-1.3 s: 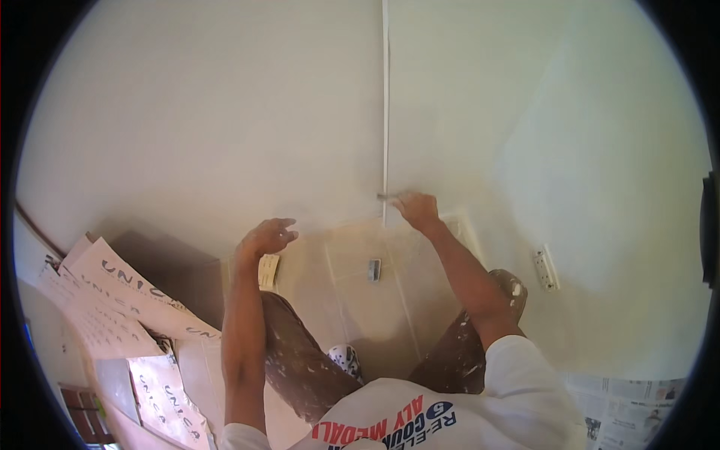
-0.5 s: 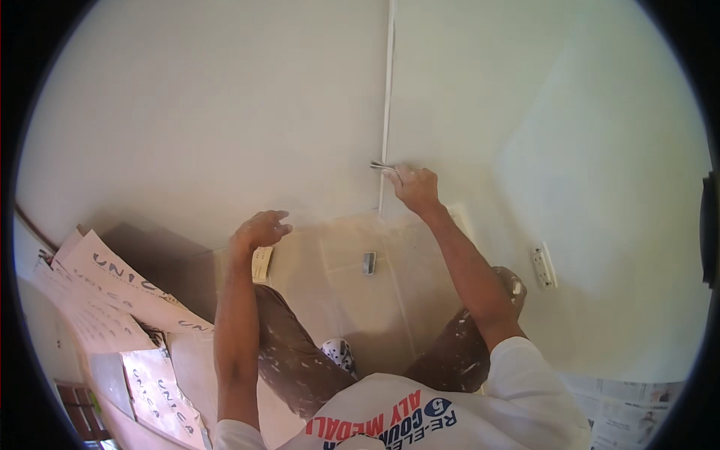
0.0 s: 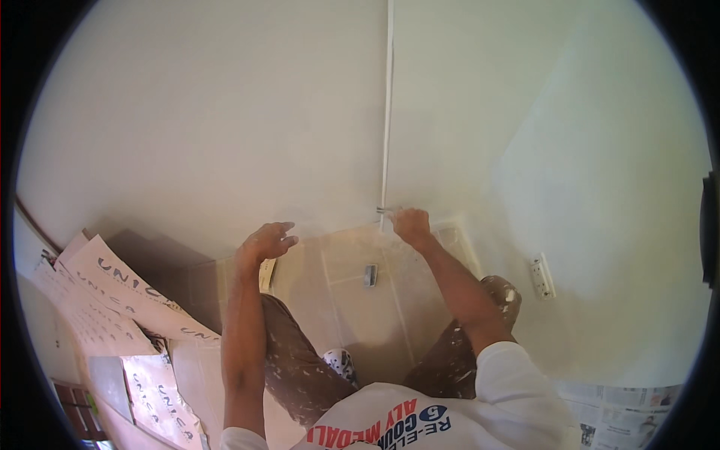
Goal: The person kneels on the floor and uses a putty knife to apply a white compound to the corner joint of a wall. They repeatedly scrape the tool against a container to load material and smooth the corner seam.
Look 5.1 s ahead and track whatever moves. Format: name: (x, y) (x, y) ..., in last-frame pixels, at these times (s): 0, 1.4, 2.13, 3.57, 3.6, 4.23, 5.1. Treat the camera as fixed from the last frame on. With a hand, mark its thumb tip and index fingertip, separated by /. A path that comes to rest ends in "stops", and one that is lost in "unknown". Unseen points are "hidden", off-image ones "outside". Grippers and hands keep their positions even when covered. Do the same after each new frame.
dark folded sandpaper strip: (386, 210) (388, 202) (382, 171) (390, 203) (389, 198) (388, 191) (456, 226)
left hand: (294, 238)/(290, 222) (294, 239)/(289, 226) (299, 239)/(295, 224) (313, 236)/(316, 223) (312, 237)/(315, 224) (305, 240)/(312, 224) (381, 244)/(377, 230)
right hand: (387, 211)/(395, 211) (386, 197)/(394, 202) (387, 185)/(398, 188) (392, 197)/(400, 196) (390, 198)/(399, 198) (391, 205)/(396, 207) (452, 227)/(470, 232)

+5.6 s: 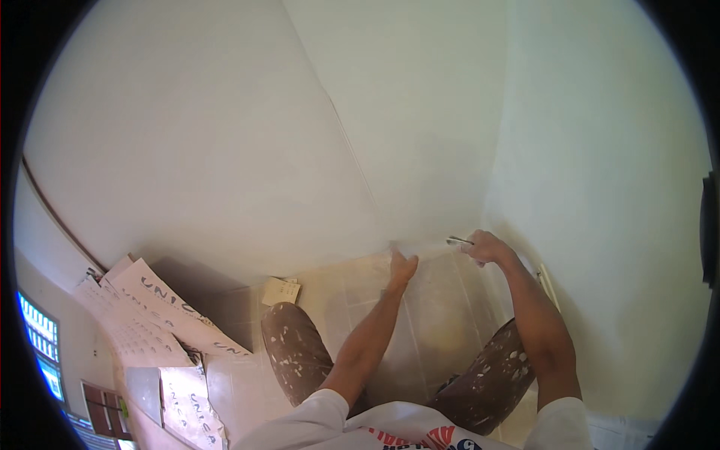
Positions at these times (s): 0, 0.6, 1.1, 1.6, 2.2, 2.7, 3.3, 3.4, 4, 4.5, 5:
dark folded sandpaper strip: (459, 241) (447, 236) (443, 238) (438, 238) (439, 238) (441, 244) (440, 246) (440, 246) (390, 216) (405, 250) (394, 255)
left hand: (413, 254)/(391, 244) (413, 197)/(373, 197) (410, 153)/(353, 149) (412, 183)/(364, 163) (358, 154)/(345, 170) (376, 200)/(354, 213) (384, 218)/(368, 225) (385, 223)/(368, 228) (328, 191)/(325, 196) (317, 201)/(310, 205) (389, 271)/(393, 255)
right hand: (458, 249)/(474, 257) (447, 246)/(461, 253) (445, 247)/(458, 252) (439, 248)/(455, 254) (441, 250)/(455, 255) (443, 254)/(458, 258) (441, 255)/(455, 258) (440, 254)/(453, 257) (388, 226)/(405, 231) (403, 259)/(424, 260) (384, 266)/(394, 270)

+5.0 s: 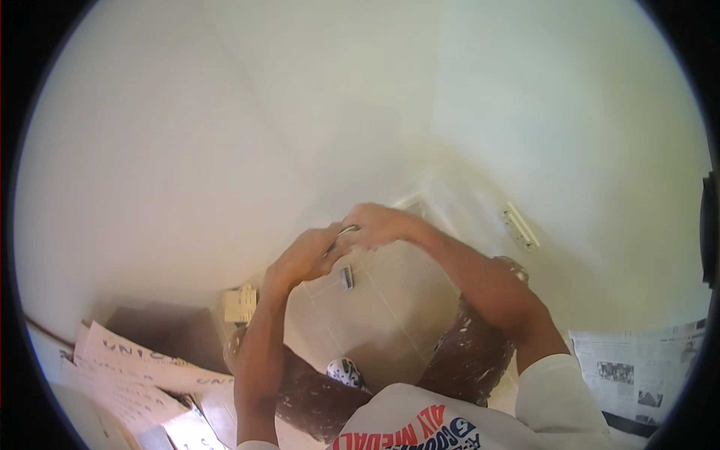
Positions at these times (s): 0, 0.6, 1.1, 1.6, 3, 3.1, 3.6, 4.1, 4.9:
dark folded sandpaper strip: (348, 231) (324, 208) (324, 225) (323, 188) (337, 201) (326, 184) (329, 188) (337, 203) (327, 194)
left hand: (347, 250)/(347, 231) (330, 224)/(323, 224) (330, 234)/(331, 226) (297, 204)/(292, 201) (312, 264)/(308, 251) (309, 261)/(305, 250) (312, 264)/(308, 253) (315, 266)/(311, 256) (317, 266)/(314, 256)
right hand: (340, 245)/(352, 246) (342, 218)/(358, 230) (327, 231)/(336, 241) (323, 198)/(340, 199) (336, 197)/(352, 198) (329, 190)/(348, 193) (332, 195)/(345, 196) (340, 200)/(352, 198) (335, 200)/(346, 203)

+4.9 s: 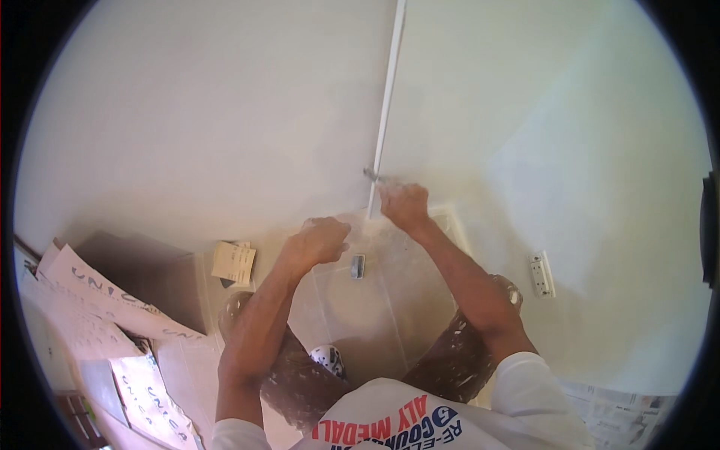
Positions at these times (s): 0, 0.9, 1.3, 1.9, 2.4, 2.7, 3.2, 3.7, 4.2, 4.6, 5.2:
dark folded sandpaper strip: (375, 177) (380, 191) (379, 155) (389, 131) (392, 135) (395, 135) (417, 61) (395, 90) (405, 117) (400, 137) (395, 136)
left hand: (343, 248)/(342, 235) (346, 249)/(343, 237) (342, 246)/(338, 236) (345, 243)/(346, 239) (352, 243)/(354, 237) (349, 238)/(351, 235) (354, 238)/(355, 235) (349, 242)/(351, 237) (356, 243)/(359, 240) (356, 245)/(357, 242) (362, 247)/(365, 244)
right hand: (382, 185)/(390, 192) (389, 196)/(390, 198) (386, 171)/(394, 176) (402, 134)/(412, 143) (404, 135)/(413, 141) (403, 141)/(417, 149) (427, 74)/(439, 91) (408, 96)/(427, 113) (415, 128)/(428, 139) (408, 135)/(421, 142) (404, 142)/(411, 149)

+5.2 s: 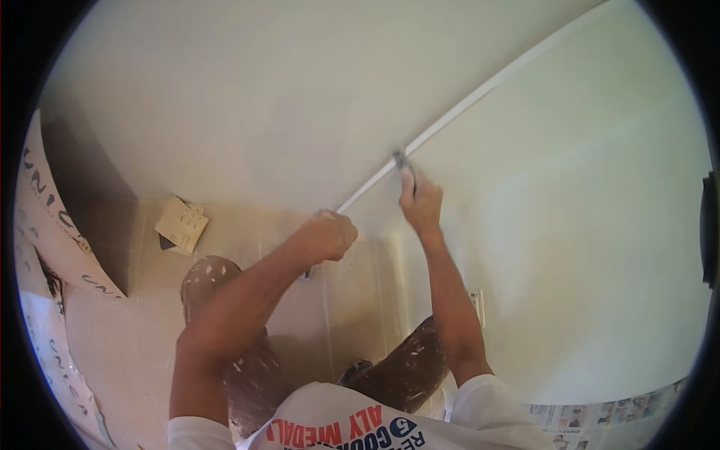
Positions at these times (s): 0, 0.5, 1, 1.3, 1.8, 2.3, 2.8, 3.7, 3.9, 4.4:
dark folded sandpaper strip: (403, 163) (416, 143) (378, 185) (377, 185) (400, 176) (380, 255) (399, 236) stops
left hand: (331, 247)/(333, 245) (329, 245)/(330, 242) (327, 245)/(325, 243) (329, 240)/(328, 238) (325, 239)/(326, 236) (323, 216)/(314, 213) (370, 180)/(352, 165) (423, 122)/(389, 116) (395, 149)/(365, 147) (350, 190)/(328, 190)
right hand: (409, 171)/(409, 178) (412, 161)/(411, 171) (387, 186)/(393, 198) (380, 192)/(385, 203) (411, 180)/(413, 187) (377, 259)/(392, 261) (401, 243)/(407, 251) stops

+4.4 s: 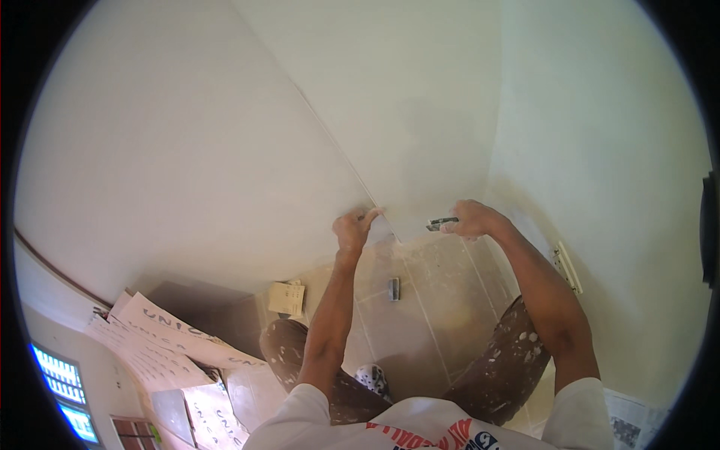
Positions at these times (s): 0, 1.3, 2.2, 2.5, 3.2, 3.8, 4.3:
dark folded sandpaper strip: (441, 223) (449, 217) stops
left hand: (380, 210)/(364, 220) (402, 144)/(341, 145) (423, 226)/(385, 219) (418, 226)/(391, 222) (422, 251)/(419, 248) (421, 230)/(399, 231) (412, 206)/(374, 208)
right hand: (444, 229)/(461, 230) (455, 225)/(468, 224) stops

